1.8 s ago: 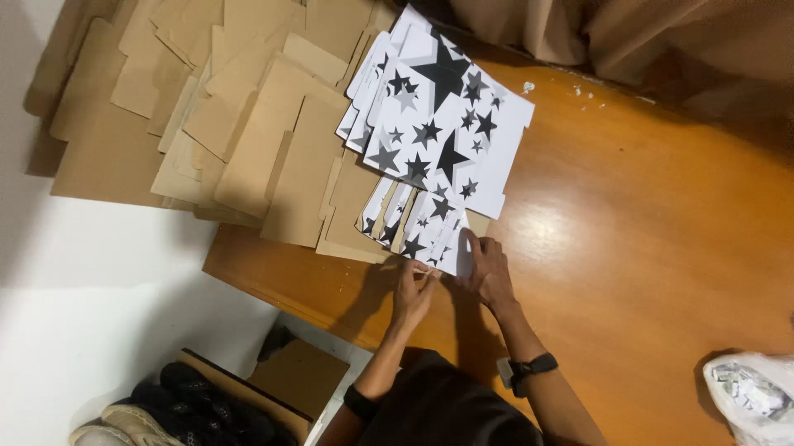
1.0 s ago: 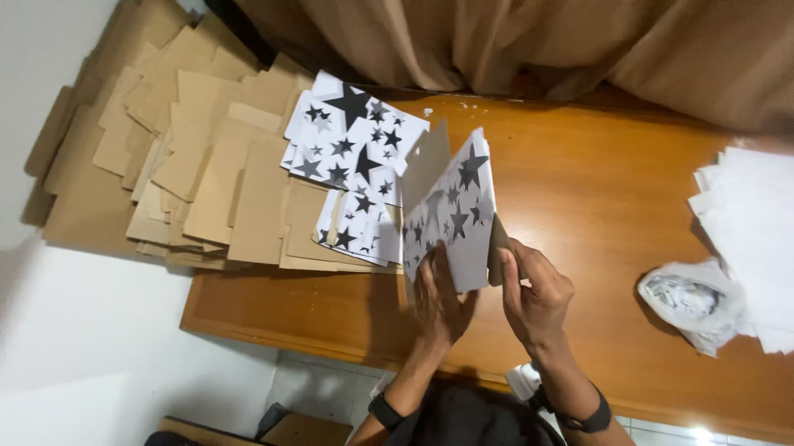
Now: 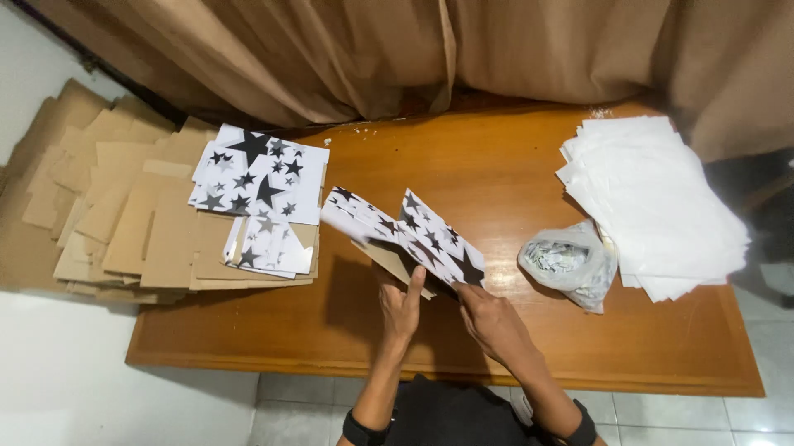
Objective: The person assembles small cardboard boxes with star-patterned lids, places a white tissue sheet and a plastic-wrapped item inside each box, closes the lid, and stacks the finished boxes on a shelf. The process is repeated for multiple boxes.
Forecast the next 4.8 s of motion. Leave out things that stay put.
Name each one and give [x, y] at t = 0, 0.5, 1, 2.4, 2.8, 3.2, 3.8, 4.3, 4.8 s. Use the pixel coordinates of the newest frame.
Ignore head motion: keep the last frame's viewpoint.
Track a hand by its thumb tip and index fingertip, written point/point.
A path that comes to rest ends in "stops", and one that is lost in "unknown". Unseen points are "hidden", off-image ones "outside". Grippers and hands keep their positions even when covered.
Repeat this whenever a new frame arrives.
star-patterned cardboard box: [403, 242] [468, 264] [472, 233] [479, 235] [477, 237] [464, 264] [464, 243] [470, 246] [473, 245]
left hand: [419, 269]/[395, 250] [399, 295]/[391, 278] [410, 257]/[400, 224] [475, 297]/[458, 244] [453, 262]/[442, 234] [412, 227]/[412, 229] [399, 242]/[394, 231] [418, 260]/[404, 242] [431, 271]/[430, 238]
right hand: [462, 304]/[455, 284] [526, 251]/[524, 240] [527, 218]/[527, 205] [478, 238]/[498, 217] [476, 251]/[493, 221] [482, 262]/[489, 220] [532, 223]/[529, 227] [492, 243]/[506, 225] [486, 242]/[503, 219]

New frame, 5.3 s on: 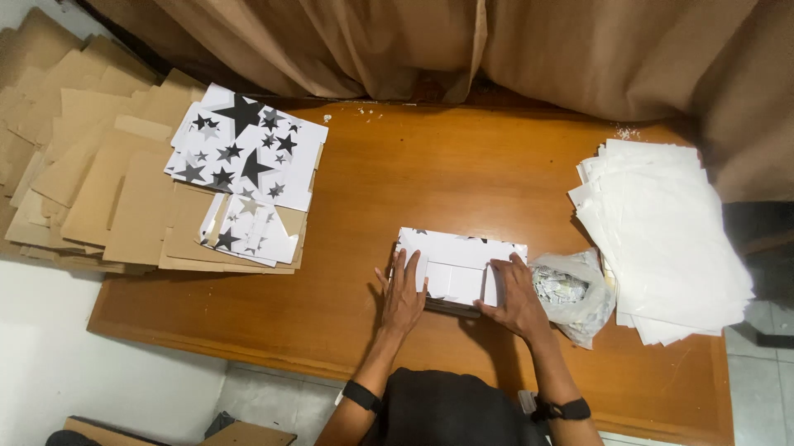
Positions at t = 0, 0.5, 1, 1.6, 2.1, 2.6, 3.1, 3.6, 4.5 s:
star-patterned cardboard box: [460, 269] [460, 269] [460, 269] [461, 271] [461, 271] [460, 271] [464, 274] [463, 273] [462, 239]
left hand: [424, 279]/[416, 253] [426, 277]/[418, 258] [425, 277]/[419, 258] [427, 280]/[420, 262] [428, 280]/[420, 261] [428, 281]/[421, 263] [430, 288]/[423, 271] [436, 293]/[424, 266] [425, 268]/[381, 239]
right hand: [475, 303]/[494, 263] [480, 304]/[488, 269] [476, 310]/[486, 276] [476, 318]/[490, 274] [480, 312]/[488, 287] [487, 286]/[524, 255] [490, 286]/[524, 255] [488, 284]/[523, 254] [495, 272]/[541, 250]

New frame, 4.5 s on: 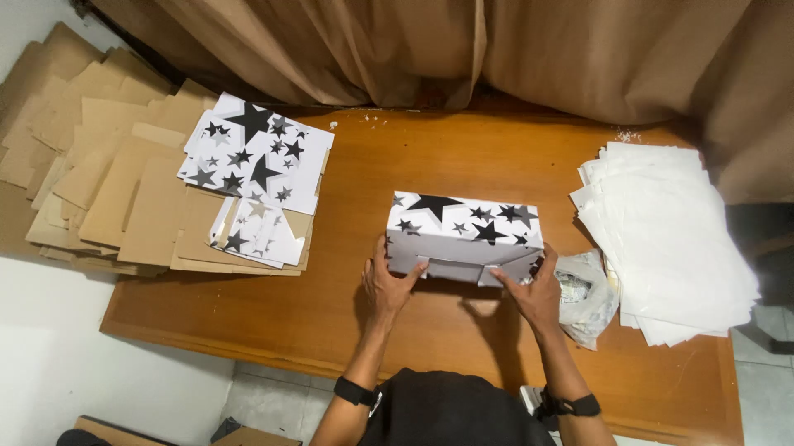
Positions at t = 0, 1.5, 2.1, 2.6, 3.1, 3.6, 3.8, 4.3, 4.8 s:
star-patterned cardboard box: [463, 238] [455, 274] [450, 267] [455, 282] [462, 293] [459, 287] [462, 271] stops
left hand: [426, 266]/[384, 238] [383, 265]/[392, 273] [384, 261]/[371, 251] [406, 286]/[389, 284] [378, 276]/[391, 262] [400, 274]/[396, 253] [406, 275]/[401, 250] [404, 290]/[391, 273] [408, 305]/[398, 285]
right hand: [495, 269]/[540, 248] [504, 322]/[506, 279] [498, 287]/[537, 264] [510, 287]/[532, 275] [543, 274]/[526, 268] [516, 287]/[526, 260] [514, 290]/[524, 251] [513, 294]/[530, 268] [485, 323]/[525, 280]

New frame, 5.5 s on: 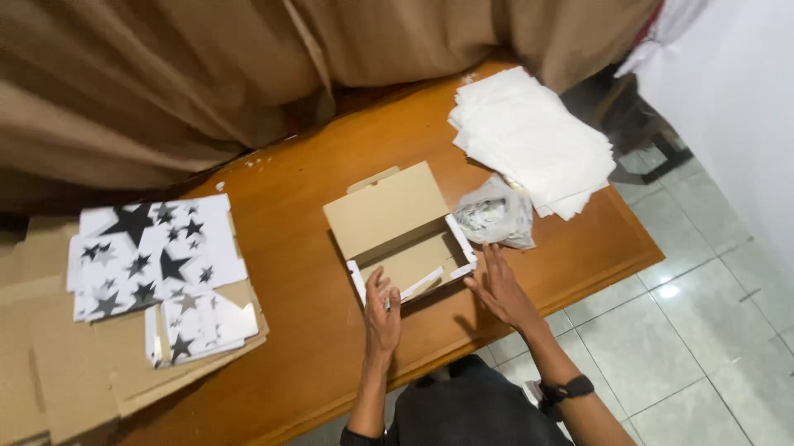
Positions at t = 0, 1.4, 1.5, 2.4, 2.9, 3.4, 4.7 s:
star-patterned cardboard box: [399, 242] [389, 254] stops
white tissue sheet: [537, 142] [555, 134] [555, 133] [584, 159] [480, 230] [402, 293] [400, 259]
left hand: [394, 289]/[381, 268] [573, 192]/[560, 186] [574, 194]/[562, 187] [546, 202]/[550, 195] [442, 277]/[468, 263] [332, 329]/[331, 325] [336, 277]/[322, 282]
right hand: [470, 283]/[489, 243] [579, 195]/[573, 171] [581, 191]/[574, 173] [623, 187]/[620, 178] [505, 272]/[487, 257] [484, 263]/[479, 258] [442, 221]/[456, 203]

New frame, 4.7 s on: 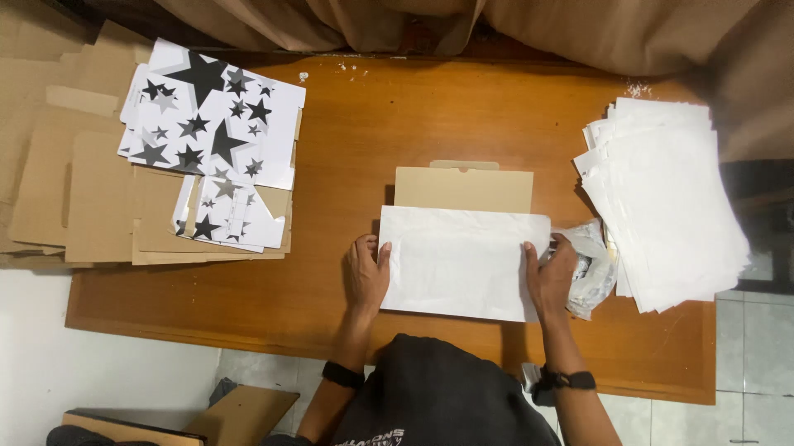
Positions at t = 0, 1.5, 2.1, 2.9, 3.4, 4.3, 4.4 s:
white tissue sheet: [463, 261] [455, 275] [449, 277] stops
left hand: [390, 244]/[374, 238] [432, 301]/[436, 248] [475, 276]/[470, 262] [560, 272]/[561, 261] [564, 276]/[568, 258] [566, 277]/[570, 271] [564, 276]/[567, 269]
right hand: [527, 246]/[554, 236] [484, 277]/[469, 247] [503, 292]/[492, 274] [584, 273]/[583, 267] [587, 272]/[585, 259] [596, 303]/[601, 285] [593, 307]/[600, 284]

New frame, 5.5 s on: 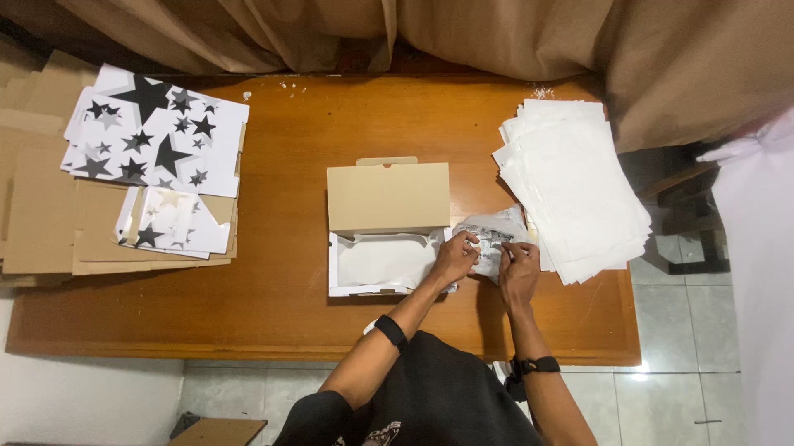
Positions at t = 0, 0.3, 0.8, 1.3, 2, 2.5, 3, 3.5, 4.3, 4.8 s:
star-patterned cardboard box: [390, 230] [390, 230] [390, 230] [394, 224] [393, 255] stops
small white sachet: [473, 247] [460, 249] [380, 251] [380, 251] hidden hidden hidden hidden hidden hidden
small white sachet: [506, 251] [469, 253] [423, 244] [416, 232] hidden hidden hidden hidden hidden hidden
left hand: [478, 250]/[477, 242] [465, 252]/[467, 244] [342, 237]/[341, 230] [332, 206]/[323, 204] [344, 271]/[333, 251] [366, 293]/[348, 263] [362, 296]/[348, 269] [373, 301]/[376, 285] [373, 291]/[377, 283] [374, 298]/[372, 274]
right hand: [504, 249]/[506, 245] [473, 250]/[472, 247] [428, 237]/[425, 228] [427, 203]/[451, 194] [426, 266]/[445, 235] [407, 295]/[438, 253] [411, 297]/[436, 259] [403, 306]/[396, 294] [393, 304]/[395, 286] [395, 299]/[403, 280]

